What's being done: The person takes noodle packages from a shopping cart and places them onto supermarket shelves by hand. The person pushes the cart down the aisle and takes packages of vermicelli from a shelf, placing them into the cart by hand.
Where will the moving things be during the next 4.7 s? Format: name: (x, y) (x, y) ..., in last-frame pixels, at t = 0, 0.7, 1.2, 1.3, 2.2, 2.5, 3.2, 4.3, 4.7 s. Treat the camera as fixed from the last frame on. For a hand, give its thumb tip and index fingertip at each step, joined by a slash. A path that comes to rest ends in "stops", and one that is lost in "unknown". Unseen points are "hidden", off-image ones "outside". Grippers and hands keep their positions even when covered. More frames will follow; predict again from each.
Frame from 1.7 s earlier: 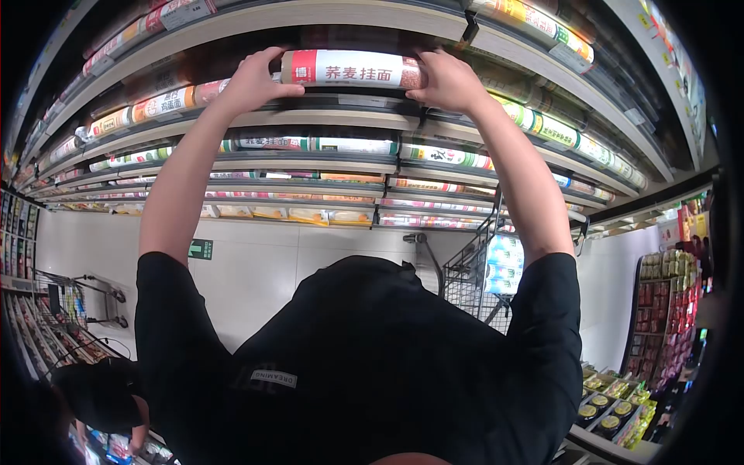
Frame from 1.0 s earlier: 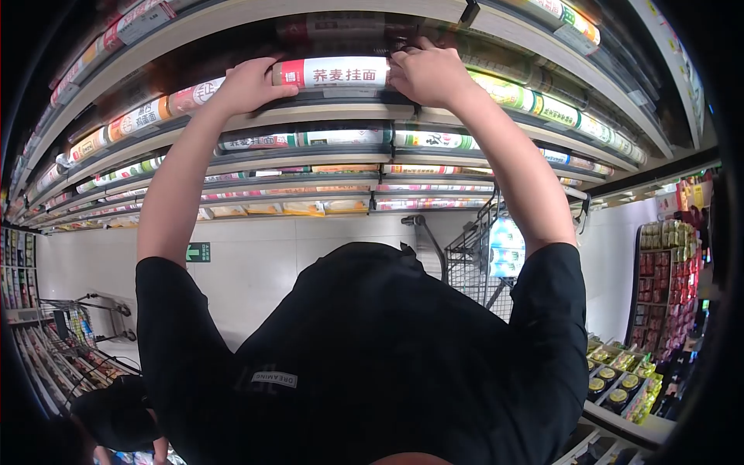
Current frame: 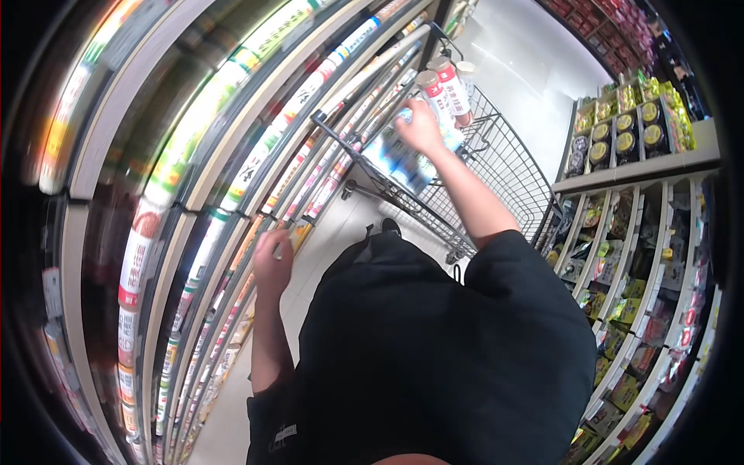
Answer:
red and white buckwheat noodle roll: (453, 91) (457, 84) (497, 61) (470, 80) (242, 320) (214, 362) (222, 408) (159, 397) (126, 382)
red and white buckwheat noodle roll: (439, 102) (439, 102) (439, 102) (439, 102) (444, 59) (240, 184) (112, 273) (113, 252) (113, 252)
left hand: (285, 241)/(284, 234) (358, 183)/(357, 174) (466, 108)/(454, 78) (462, 111)/(451, 93) (256, 311)/(256, 290) (222, 349)/(226, 324) (225, 401)/(225, 381) (170, 377)/(163, 353) (130, 364)/(122, 348)
right hand: (398, 118)/(405, 105) (444, 81)/(438, 63) (489, 67)/(476, 29) (478, 52)/(462, 33) (429, 85)/(434, 54) (251, 224)/(221, 173) (126, 297)/(89, 263) (213, 374)/(179, 345) (152, 334)/(121, 303)

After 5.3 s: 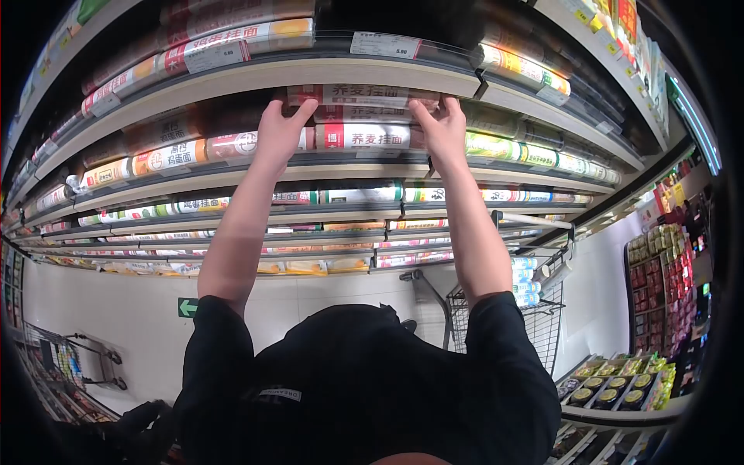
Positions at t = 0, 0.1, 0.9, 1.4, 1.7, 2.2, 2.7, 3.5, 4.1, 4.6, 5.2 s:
white and teal wide noodle roll: hidden hidden (573, 276) (573, 276) (573, 276) (573, 276) (551, 289) (542, 279) (457, 255) (304, 178) (399, 5)
wire shopping cart: (517, 305) (517, 305) (517, 305) (523, 324) (529, 323) (524, 328) (519, 321) (478, 315) (446, 314) stops
left hand: (315, 104)/(304, 100) (318, 100)/(303, 97) (321, 98)/(305, 93) (461, 251)/(470, 243) (491, 254)/(502, 243) (481, 274)/(484, 263) (463, 289)/(464, 278) (408, 282)/(410, 272) (434, 306)/(447, 273) (281, 214)/(282, 133) (327, 15)/outside
right hand: (414, 104)/(424, 94) (415, 95)/(425, 86) (423, 122)/(434, 112) (486, 343)/(498, 341) (477, 348)/(490, 343) (518, 355)/(515, 357) (539, 293)/(552, 295) (539, 282)/(553, 286) (436, 266)/(464, 238) (365, 223)/(365, 163) (454, 29)/outside

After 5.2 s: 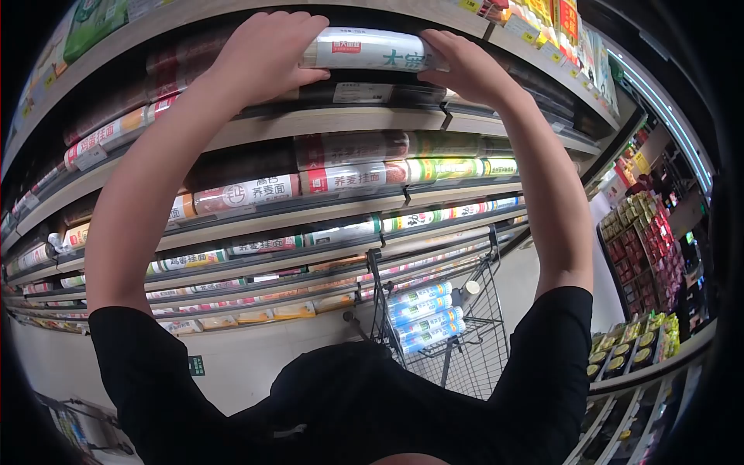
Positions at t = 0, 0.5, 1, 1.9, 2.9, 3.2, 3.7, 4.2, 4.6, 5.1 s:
white and teal wide noodle roll: (467, 292) (467, 292) (467, 292) (467, 292) (467, 292) (470, 291) (479, 296) (491, 277) (399, 239) (382, 108)
left hand: (316, 70)/(320, 31) (316, 72)/(314, 50) (327, 68)/(334, 38) (322, 68)/(327, 48) (410, 163)/(437, 140) (408, 280)/(416, 270) (398, 285)/(406, 273) (468, 300)/(474, 258) (423, 271)/(424, 236) (334, 143)/(331, 74)
right hand: (423, 72)/(418, 39) (418, 69)/(416, 46) (409, 66)/(407, 35) (397, 75)/(395, 41) (483, 218)/(484, 207) (475, 282)/(485, 275) (487, 292)/(498, 287) (504, 266)/(514, 255) (412, 286)/(426, 236) (457, 137)/(449, 92)

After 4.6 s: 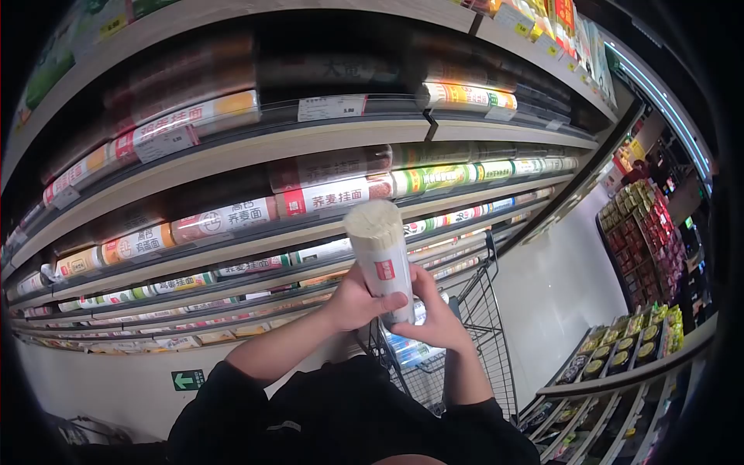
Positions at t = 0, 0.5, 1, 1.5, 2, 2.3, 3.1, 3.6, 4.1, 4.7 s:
white and teal wide noodle roll: (385, 262) (345, 132) (351, 66) (348, 74) (341, 94) (346, 93) (360, 90) stops
wire shopping cart: (448, 337) (448, 337) (448, 337) (448, 337) (448, 337) (448, 337) (458, 362) (496, 342) (533, 310) (554, 291)
left hand: (407, 305)/(409, 264) (286, 183)/(278, 97) (287, 90)/(279, 62) (280, 95)/(264, 76) (278, 97)/(268, 75) (343, 180)/(355, 163) (401, 313)/(403, 301) (436, 300)/(436, 294) (477, 282)/(477, 270) (504, 269)/(503, 256)
right hand: (397, 318)/(412, 261) (440, 156)/(429, 103) (418, 79)/(413, 36) (402, 82)/(398, 35) (401, 92)/(406, 61) (430, 179)/(434, 165) (433, 404)/(430, 411) (467, 394)/(464, 399) (509, 361)/(506, 367) (532, 335)/(529, 343)

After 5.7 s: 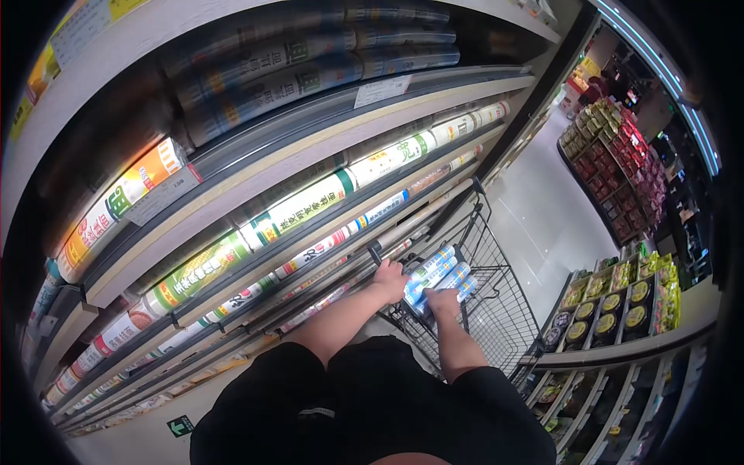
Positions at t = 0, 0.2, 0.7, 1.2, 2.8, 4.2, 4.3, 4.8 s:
blue and white noodle roll: (430, 269) (428, 271) (422, 201) (269, 71) (282, 113) stops
blue and white noodle roll: hidden (438, 280) (438, 280) (438, 280) (438, 280) (412, 258) (392, 243) (292, 82)
left hand: (403, 295)/(401, 281) (406, 297)/(407, 278) (412, 250)/(377, 150) (229, 115)/(193, 84) (380, 235)/(384, 228) (454, 280)/(442, 248) (443, 274)/(430, 235) (234, 145)/(186, 99)
right hand: (427, 290)/(455, 294) (438, 278)/(438, 284) (440, 243)/(448, 196) (352, 74)/(332, 32) (457, 159)/(441, 128) (453, 290)/(446, 245) (441, 279)/(432, 236) (380, 82)/(367, 37)

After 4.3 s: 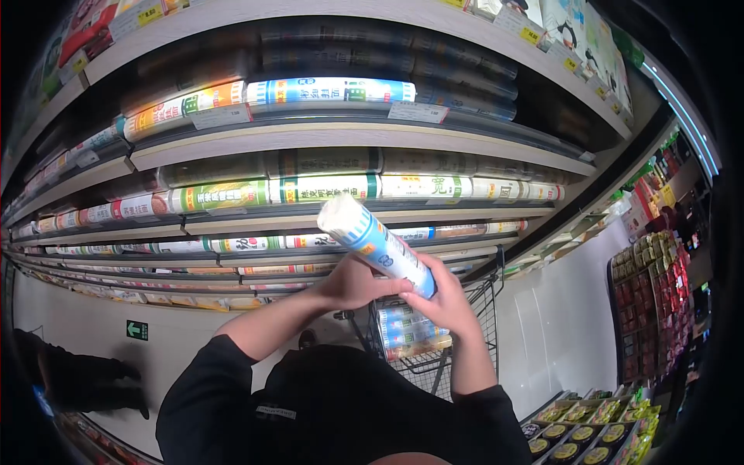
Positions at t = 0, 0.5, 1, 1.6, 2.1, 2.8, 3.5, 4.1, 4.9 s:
blue and white noodle roll: (379, 246) (340, 77) (328, 64) hidden hidden (319, 62) (319, 62) hidden hidden
blue and white noodle roll: hidden (416, 317) (416, 317) (416, 317) (412, 316) (429, 284) (482, 117) (466, 115) (347, 58)
left hand: (404, 290)/(409, 251) (279, 101)/(262, 59) (274, 77)/(250, 68) (354, 274)/(361, 269) (370, 317)/(387, 294) (423, 309)/(427, 283) (434, 124)/(438, 84) (433, 94)/(428, 87) (400, 332)/(401, 315)
right hand: (405, 298)/(415, 257) (404, 97)/(408, 60) (388, 67)/(399, 46) (478, 260)/(475, 259) (437, 299)/(451, 307) (418, 303)/(453, 257) (522, 154)/(524, 119) (507, 128)/(520, 104) (437, 311)/(448, 316)

